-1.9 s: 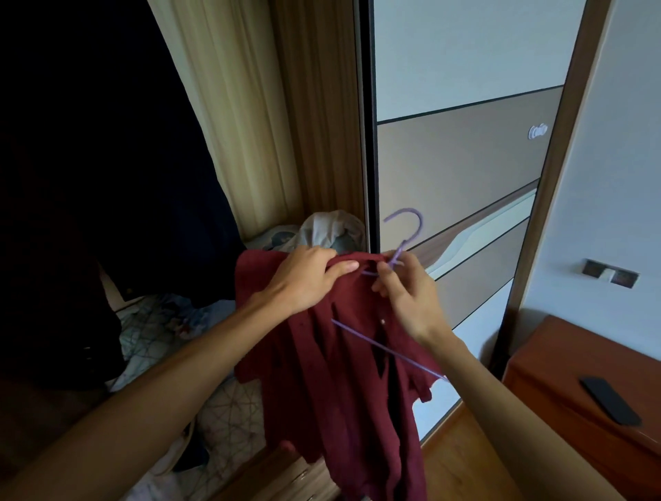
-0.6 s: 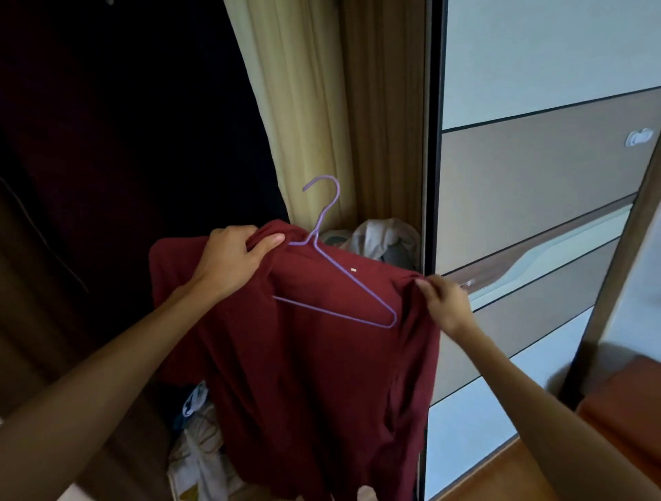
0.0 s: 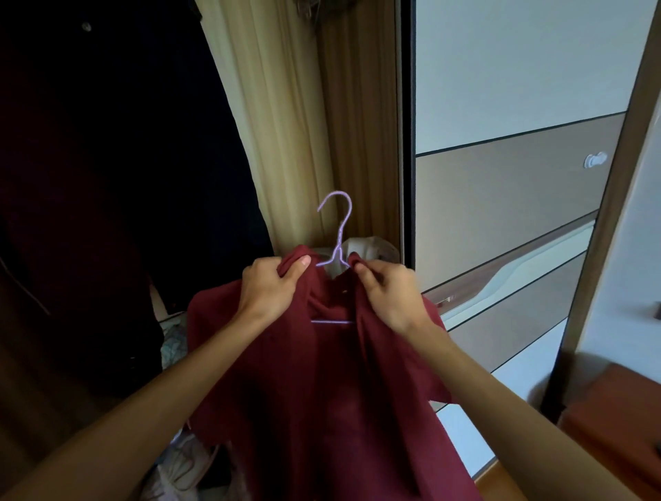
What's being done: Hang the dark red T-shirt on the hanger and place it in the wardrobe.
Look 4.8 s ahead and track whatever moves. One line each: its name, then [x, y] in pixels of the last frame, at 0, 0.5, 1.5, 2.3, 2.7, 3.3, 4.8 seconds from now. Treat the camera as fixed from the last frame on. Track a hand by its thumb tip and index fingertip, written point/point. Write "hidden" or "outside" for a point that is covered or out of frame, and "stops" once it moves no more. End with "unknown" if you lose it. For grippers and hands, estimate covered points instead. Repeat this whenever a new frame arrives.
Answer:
dark red shirt: [325, 387] [356, 365] [437, 309] [464, 257] [375, 202] [286, 112] [250, 115]
purple wire hanger: [337, 258] [311, 230] [429, 144] [444, 29] outside outside outside
left hand: [306, 256]/[286, 287] [288, 242]/[295, 256] [373, 214]/[368, 217] [366, 160]/[350, 145] [306, 85]/[265, 66] outside [251, 93]/[256, 86]
right hand: [359, 264]/[355, 268] [383, 256]/[392, 244] [477, 226]/[456, 218] [466, 95]/[463, 75] [347, 43]/[354, 22] outside [280, 68]/[285, 76]

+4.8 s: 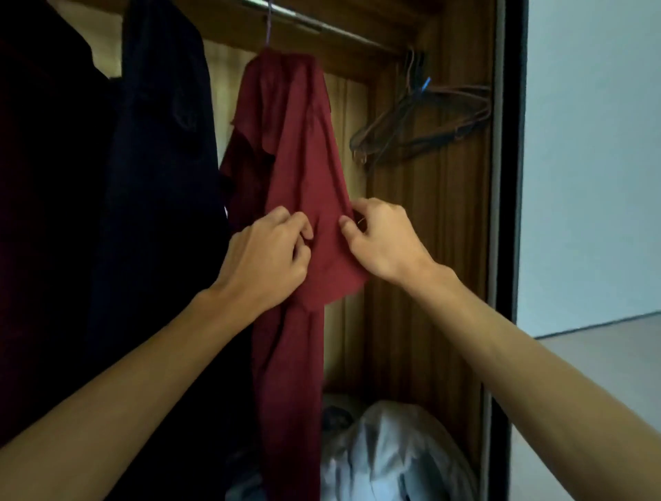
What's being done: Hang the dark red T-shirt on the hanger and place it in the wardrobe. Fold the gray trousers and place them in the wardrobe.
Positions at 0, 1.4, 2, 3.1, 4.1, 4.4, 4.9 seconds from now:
dark red shirt: [294, 263] outside hidden hidden hidden hidden hidden

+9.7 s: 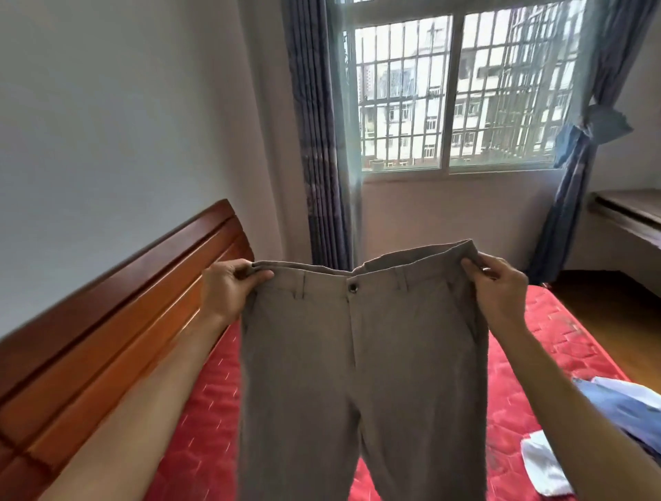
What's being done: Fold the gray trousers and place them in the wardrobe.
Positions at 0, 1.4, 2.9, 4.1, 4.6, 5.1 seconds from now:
gray trousers: [362, 413] [351, 369] [353, 445] [359, 481] [351, 456] [329, 450]
left hand: [273, 275]/[266, 278] [329, 405]/[326, 398] outside outside outside outside
right hand: [463, 262]/[469, 255] [381, 416]/[381, 403] outside outside outside outside

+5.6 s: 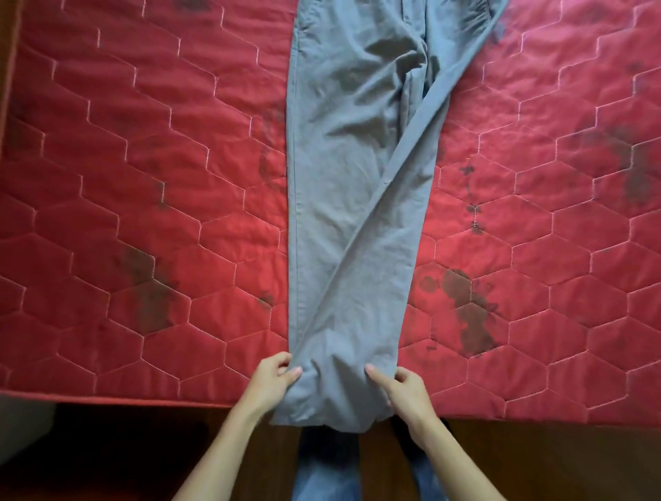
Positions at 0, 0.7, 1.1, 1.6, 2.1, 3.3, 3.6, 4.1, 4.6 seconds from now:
gray trousers: [362, 191] [362, 185] [368, 182] [385, 89] [378, 78] [357, 102] [359, 109] [364, 124] [352, 170]
left hand: [298, 370]/[302, 369] [336, 305]/[329, 281] [380, 176]/[378, 161] [470, 60]/[439, 30] [348, 19]/[362, 27] [340, 106]/[340, 134] [313, 133]/[316, 156] [348, 182]/[337, 209] [325, 284]/[324, 264]
right hand: [366, 369]/[371, 377] [408, 291]/[410, 284] [436, 182]/[434, 185] [464, 23]/[463, 22] outside [412, 79]/[395, 92] [428, 67]/[430, 71] [431, 84]/[420, 83] [376, 244]/[385, 247]

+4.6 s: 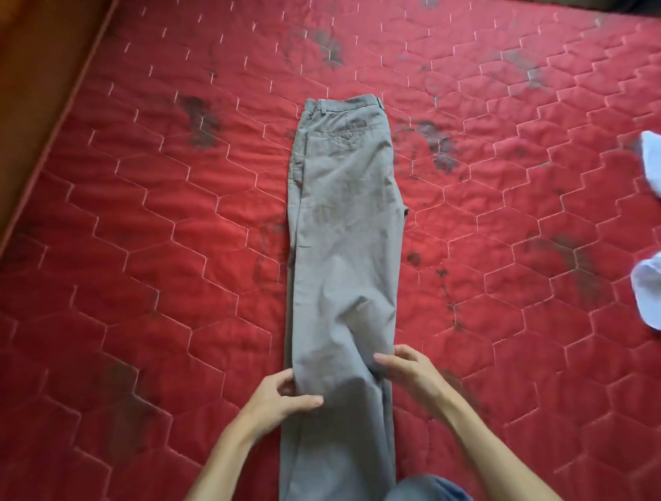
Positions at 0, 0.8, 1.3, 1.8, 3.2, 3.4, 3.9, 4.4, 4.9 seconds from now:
gray trousers: [344, 289] [350, 338] [352, 326] [357, 356] [353, 303] [349, 295] [352, 278] [349, 277] [354, 275]
left hand: [321, 406]/[319, 381] outside outside outside [296, 428]/[293, 415] [317, 436]/[309, 418] [329, 438]/[319, 402] [326, 426]/[308, 397] [314, 379]/[311, 379]
right hand: [371, 362]/[378, 359] outside outside outside [395, 428]/[397, 412] [393, 423]/[403, 408] [388, 420]/[386, 409] [397, 420]/[396, 412] [399, 393]/[395, 373]

